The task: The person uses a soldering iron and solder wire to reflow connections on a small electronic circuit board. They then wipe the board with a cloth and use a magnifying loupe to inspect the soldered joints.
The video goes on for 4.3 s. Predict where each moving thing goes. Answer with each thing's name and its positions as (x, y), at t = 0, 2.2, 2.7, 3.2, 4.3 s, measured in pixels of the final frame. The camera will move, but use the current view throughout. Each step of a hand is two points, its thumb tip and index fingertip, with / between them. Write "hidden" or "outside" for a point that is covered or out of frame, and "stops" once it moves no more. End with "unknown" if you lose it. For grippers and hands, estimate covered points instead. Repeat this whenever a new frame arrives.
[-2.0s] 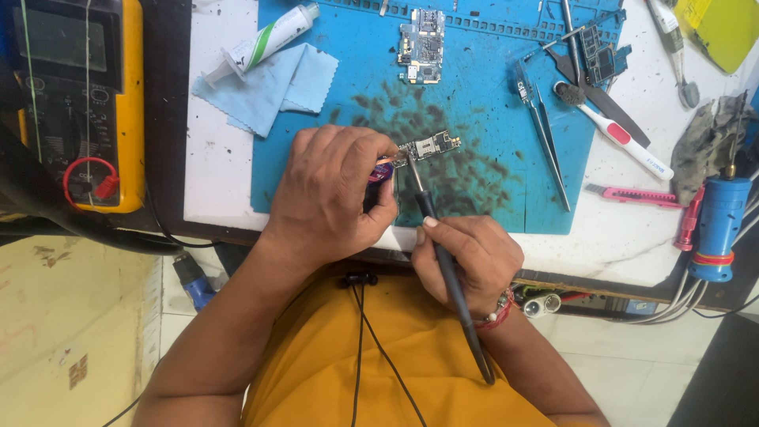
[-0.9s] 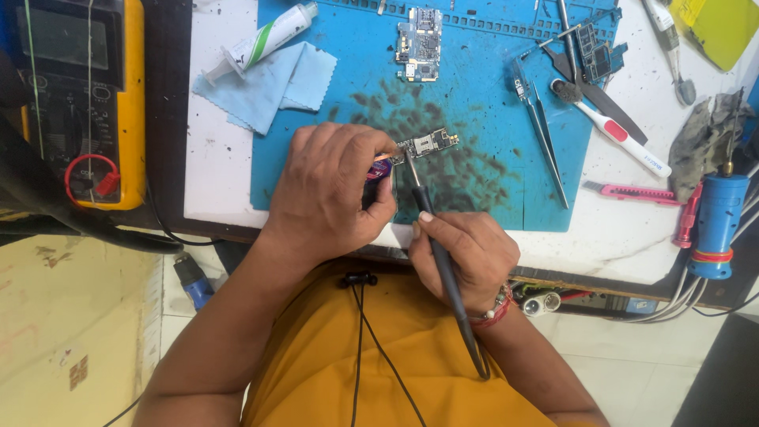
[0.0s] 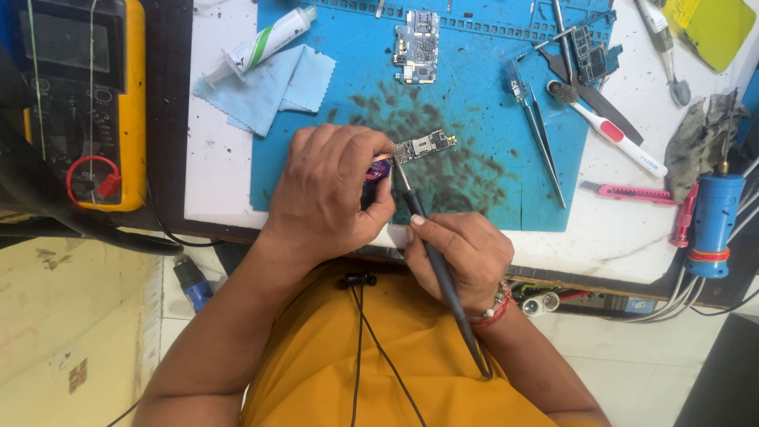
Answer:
purple wire spool: (376, 171) (329, 58) stops
light blue cloth: (267, 89) (267, 89) (267, 89) (267, 89) (376, 219)
left hand: (384, 179)/(383, 146) (267, 295)/(204, 300) (284, 292)/(237, 294) (310, 295)/(282, 295) (358, 233)/(369, 223)

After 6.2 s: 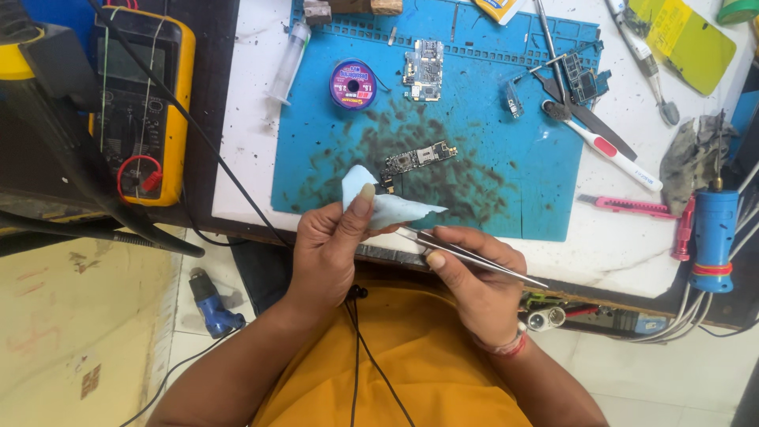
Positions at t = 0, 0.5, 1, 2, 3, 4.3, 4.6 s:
light blue cloth: (385, 206) (390, 212) (390, 211) (401, 272) (392, 250) (421, 236) (399, 260)
metal tweezers: (468, 255) (465, 252) (469, 250) (488, 291) (425, 260) (461, 268) (421, 307)
left hand: (363, 199)/(395, 209) (367, 204)/(398, 215) (363, 204)/(393, 213) (402, 260)/(408, 257) (386, 255)/(392, 241) (390, 246)/(404, 232) (395, 247)/(405, 250)
right hand: (435, 258)/(440, 232) (435, 256)/(437, 233) (440, 254)/(442, 232) (511, 325)/(451, 268) (441, 272)/(437, 263) (431, 265)/(431, 253) (462, 265)/(461, 249)

